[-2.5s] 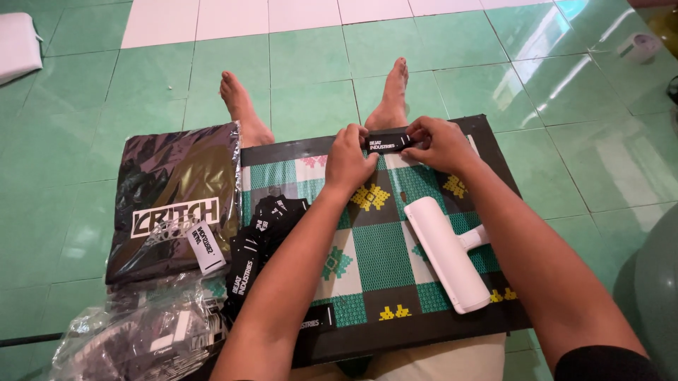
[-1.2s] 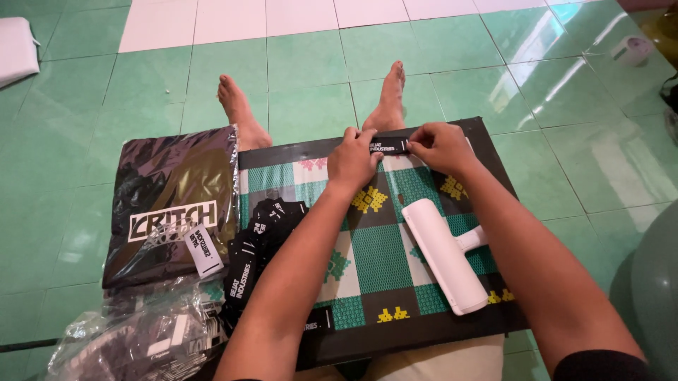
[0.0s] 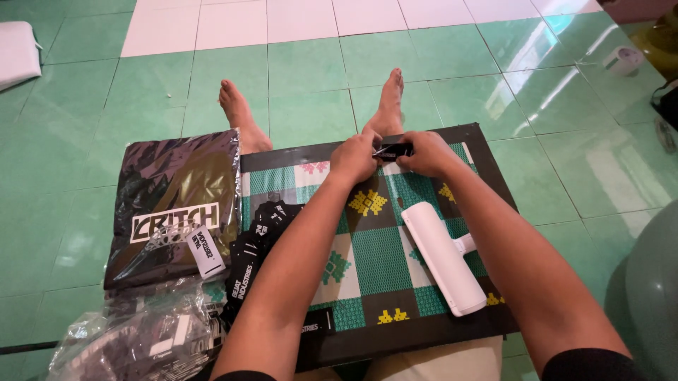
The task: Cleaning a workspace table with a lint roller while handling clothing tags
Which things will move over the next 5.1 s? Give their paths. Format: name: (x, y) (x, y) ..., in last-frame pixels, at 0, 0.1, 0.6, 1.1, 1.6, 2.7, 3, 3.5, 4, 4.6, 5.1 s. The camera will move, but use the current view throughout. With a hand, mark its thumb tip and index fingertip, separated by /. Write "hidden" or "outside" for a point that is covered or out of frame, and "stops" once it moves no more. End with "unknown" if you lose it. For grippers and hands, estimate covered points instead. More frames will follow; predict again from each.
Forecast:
small stack of black clothing tags: (391, 149) (391, 152) (367, 219) (348, 263) (343, 266) (351, 273) (352, 268) (350, 268) (352, 275) (353, 291) (352, 277)
left hand: (377, 159)/(378, 147) (372, 160)/(379, 147) (346, 229)/(350, 214) (331, 273)/(332, 256) (335, 273)/(331, 259) (331, 272)/(339, 261) (330, 263)/(337, 256) (328, 261)/(339, 253) (333, 267)/(346, 259) (335, 274)/(349, 278) (328, 266)/(334, 254)
right hand: (400, 160)/(399, 146) (400, 160)/(399, 148) (384, 228)/(376, 210) (366, 271)/(360, 256) (357, 270)/(351, 258) (379, 269)/(378, 260) (377, 269)/(376, 255) (370, 278)/(369, 260) (367, 278)/(370, 244) (374, 296)/(376, 279) (373, 286)/(376, 268)

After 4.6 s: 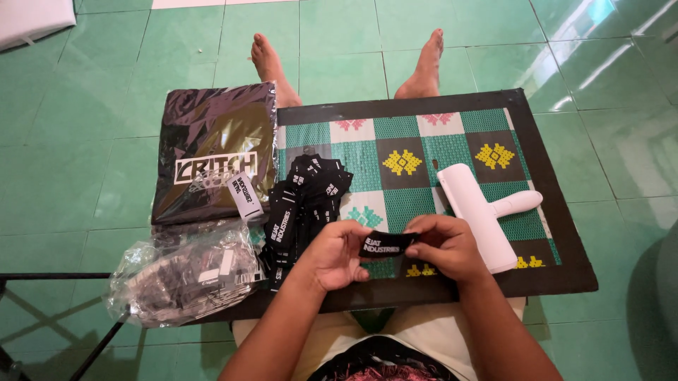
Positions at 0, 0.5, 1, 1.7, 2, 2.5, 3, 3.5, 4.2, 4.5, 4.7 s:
small stack of black clothing tags: (387, 244) (386, 232) (381, 230) (378, 247) (382, 235) (387, 233) (382, 233) (376, 225) (384, 216) stops
left hand: (369, 228)/(383, 233) (365, 217)/(370, 209) (362, 218)/(366, 217) (366, 236)/(376, 225) (367, 219)/(375, 206) (382, 230)/(385, 200) (380, 245)/(382, 220) (381, 242)/(372, 220) (371, 220)/(367, 206) (376, 225)/(374, 206) (373, 223)/(372, 210)
right hand: (408, 250)/(411, 234) (406, 242)/(410, 225) (400, 239)/(400, 217) (401, 243)/(402, 231) (403, 237)/(403, 222) (405, 240)/(406, 222) (407, 236)/(409, 210) (402, 236)/(402, 219) (405, 219)/(396, 205) (395, 225)/(390, 206) (402, 216)/(394, 210)

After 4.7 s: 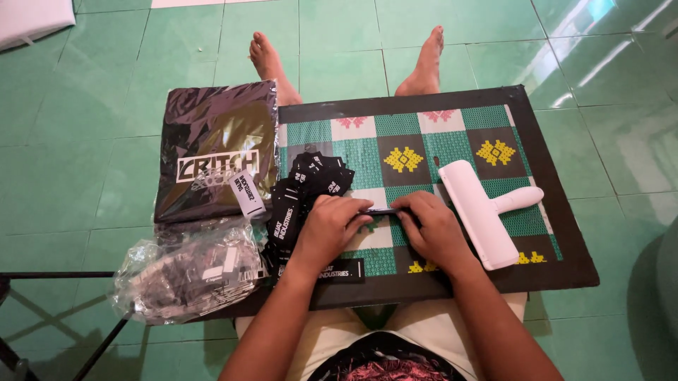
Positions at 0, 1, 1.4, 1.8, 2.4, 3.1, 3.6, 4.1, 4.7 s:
left hand: (373, 219)/(372, 206) (374, 221)/(369, 210) (372, 215)/(367, 217) (362, 208)/(355, 224) (355, 205)/(362, 196) (367, 224)/(374, 197) (364, 212)/(371, 205) (362, 211)/(372, 207) (364, 217)/(373, 212)
right hand: (402, 212)/(394, 207) (400, 214)/(392, 206) (400, 214)/(394, 208) (394, 225)/(389, 215) (402, 218)/(399, 210) (400, 213)/(400, 201) (402, 216)/(394, 210) (400, 214)/(396, 218) (399, 220)/(396, 215)

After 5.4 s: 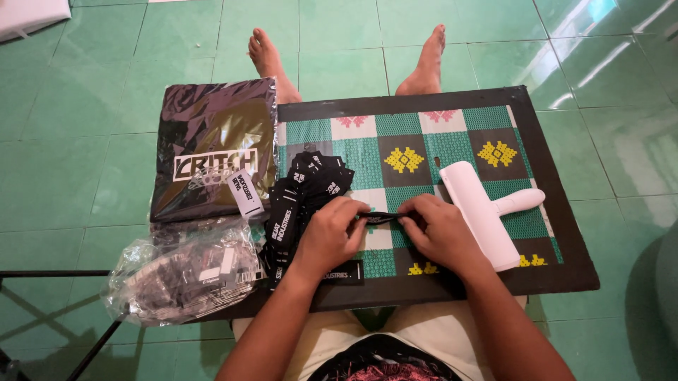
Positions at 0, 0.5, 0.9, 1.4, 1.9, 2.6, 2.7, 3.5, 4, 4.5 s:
small stack of black clothing tags: (380, 217) (390, 219) (426, 124) (438, 114) stops
single black clothing tag: (341, 271) (341, 271) (341, 271) (341, 271) (341, 271) (341, 271) (341, 271) (341, 271) (341, 271) (372, 234)
left hand: (364, 220)/(370, 212) (362, 218)/(363, 207) (384, 191)/(379, 172) (389, 217)/(392, 193) (390, 221)/(392, 202) (390, 223)/(392, 202) (390, 223)/(392, 202) (390, 210)/(391, 192) (319, 219)/(342, 200) (341, 252)/(348, 241)
right hand: (403, 219)/(402, 212) (414, 217)/(414, 211) (450, 124)/(452, 126) (454, 109)/(457, 111) (452, 106)/(459, 94) (437, 122)/(420, 101) (436, 121)/(418, 106) (441, 127)/(417, 97) (368, 261)/(369, 241) (404, 233)/(403, 214)

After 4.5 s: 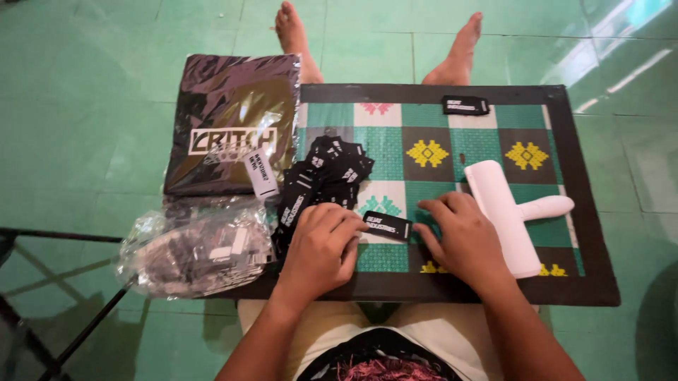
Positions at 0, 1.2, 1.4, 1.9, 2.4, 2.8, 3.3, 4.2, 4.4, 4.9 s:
single black clothing tag: (387, 225) (433, 205) (437, 206) (426, 211) stops
white lint roller: (505, 217) (501, 216) (500, 215) (459, 215) (453, 220) (451, 219) (454, 218) (476, 210) (482, 210) (451, 222)
left hand: (355, 241)/(364, 230) (402, 251)/(409, 218) stops
right hand: (419, 227)/(421, 207) (526, 221)/(509, 185) (525, 219)/(507, 181) (481, 207)/(449, 191) (470, 227)/(438, 195) (431, 225)/(429, 184) (423, 222)/(419, 179) (445, 210)/(443, 167) (454, 208)/(456, 166) (425, 223)/(423, 180)

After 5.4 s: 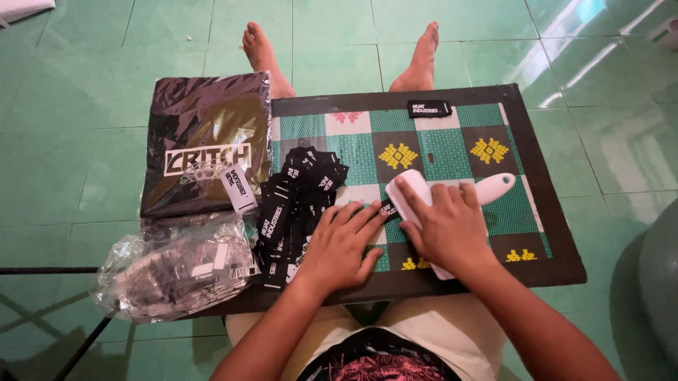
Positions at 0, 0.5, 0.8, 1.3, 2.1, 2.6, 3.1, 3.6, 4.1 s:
single black clothing tag: (389, 211) (389, 211) (389, 211) (389, 211) (389, 211) (389, 211) (389, 211) (389, 211) (380, 225)
white lint roller: (430, 217) (451, 209) (461, 204) (434, 219) (456, 212) (430, 215) (438, 213) (457, 206) (462, 219)
left hand: (384, 251)/(386, 215) (382, 252)/(385, 215) (381, 253)/(385, 217) (382, 252)/(385, 218) (381, 252)/(384, 216) (381, 253)/(384, 217) (382, 253)/(385, 218) (381, 253)/(385, 218) (384, 255)/(380, 232)
right hand: (403, 222)/(399, 181) (422, 209)/(420, 170) (433, 200)/(432, 164) (408, 221)/(402, 183) (432, 208)/(434, 170) (404, 217)/(398, 181) (412, 217)/(401, 181) (428, 205)/(424, 170) (441, 218)/(440, 181)

